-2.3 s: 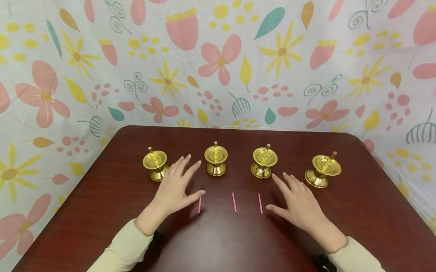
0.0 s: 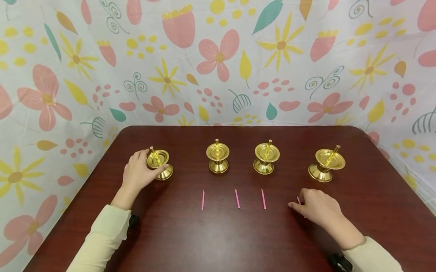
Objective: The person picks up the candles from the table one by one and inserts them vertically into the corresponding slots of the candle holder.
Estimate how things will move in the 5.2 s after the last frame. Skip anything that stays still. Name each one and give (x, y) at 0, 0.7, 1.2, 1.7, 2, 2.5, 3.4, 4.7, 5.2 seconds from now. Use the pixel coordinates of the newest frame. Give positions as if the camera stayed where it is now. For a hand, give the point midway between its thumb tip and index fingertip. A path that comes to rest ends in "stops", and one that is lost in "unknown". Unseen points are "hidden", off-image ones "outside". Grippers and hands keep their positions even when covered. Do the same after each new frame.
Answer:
thin pink candle: (299, 201) (295, 203) (295, 203) (296, 199) (295, 198) (280, 192) (237, 169) (202, 154) (184, 149)
right hand: (303, 206) (309, 208) (310, 210) (309, 207) (307, 206) (292, 198) (247, 174) (210, 158) (191, 151)

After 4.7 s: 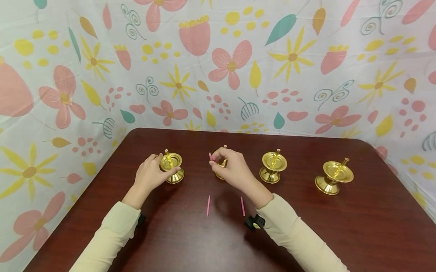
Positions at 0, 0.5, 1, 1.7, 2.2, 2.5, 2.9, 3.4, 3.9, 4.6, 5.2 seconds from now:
thin pink candle: (211, 159) (194, 153) (180, 145) (167, 141) (166, 140) (167, 140) (166, 140) (164, 143) stops
right hand: (219, 163) (200, 156) (187, 148) (174, 143) (171, 141) (173, 142) (172, 142) (170, 145) (170, 146) (173, 142) (187, 138)

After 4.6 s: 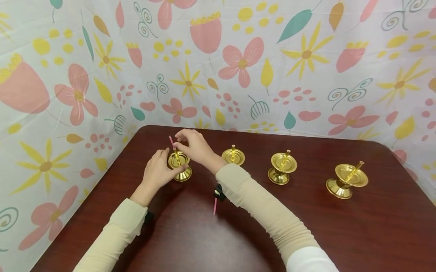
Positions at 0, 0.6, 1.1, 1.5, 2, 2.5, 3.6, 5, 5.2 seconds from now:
thin pink candle: (215, 205) (215, 205) (215, 205) (215, 205) (215, 205) (215, 205) (215, 201) (216, 181) (216, 174)
left hand: (185, 157) (187, 157) (213, 171) (223, 184) (223, 197) (223, 207) (219, 209) (221, 187) (221, 180)
right hand: (182, 141) (196, 137) (217, 138) (236, 142) (246, 146) (244, 153) (241, 157) stops

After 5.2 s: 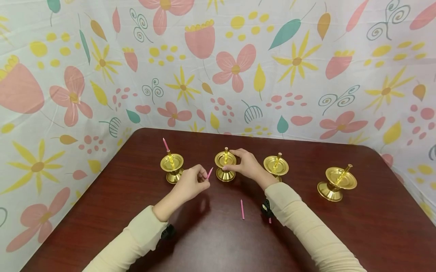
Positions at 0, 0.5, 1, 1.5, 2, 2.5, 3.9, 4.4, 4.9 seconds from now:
thin pink candle: (208, 176) (214, 159) (217, 147) (224, 140) (226, 138) (226, 139) stops
left hand: (214, 181) (220, 162) (224, 150) (230, 144) (233, 142) (234, 142) (234, 146) (234, 146) (229, 142)

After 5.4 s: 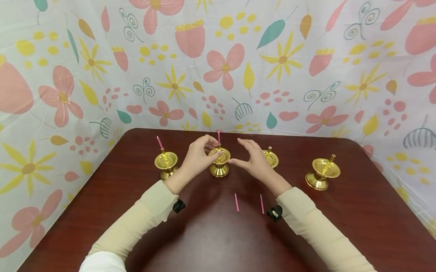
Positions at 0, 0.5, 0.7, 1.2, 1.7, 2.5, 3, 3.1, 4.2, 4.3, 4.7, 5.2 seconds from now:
thin pink candle: (236, 202) (236, 202) (236, 202) (236, 202) (236, 202) (234, 201) (236, 198) (236, 198) (240, 187) (242, 182) (246, 168) (256, 156)
left hand: (226, 149) (237, 166) (240, 175) (243, 191) (244, 199) (243, 202) (240, 201) (240, 201) (245, 189) (246, 185) (253, 172) (264, 159)
right hand: (241, 150) (256, 151) (262, 150) (273, 151) (277, 154) (275, 159) stops

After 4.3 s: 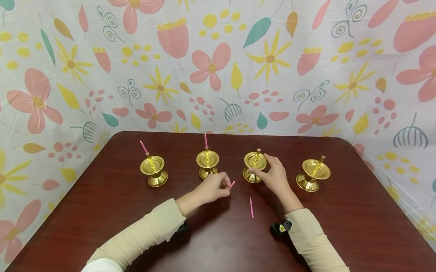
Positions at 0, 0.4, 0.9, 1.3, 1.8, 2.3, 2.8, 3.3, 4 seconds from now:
thin pink candle: (231, 186) (235, 171) (245, 159) (251, 149) (257, 142) stops
left hand: (235, 189) (242, 176) (252, 162) (259, 151) (266, 143) (268, 143) stops

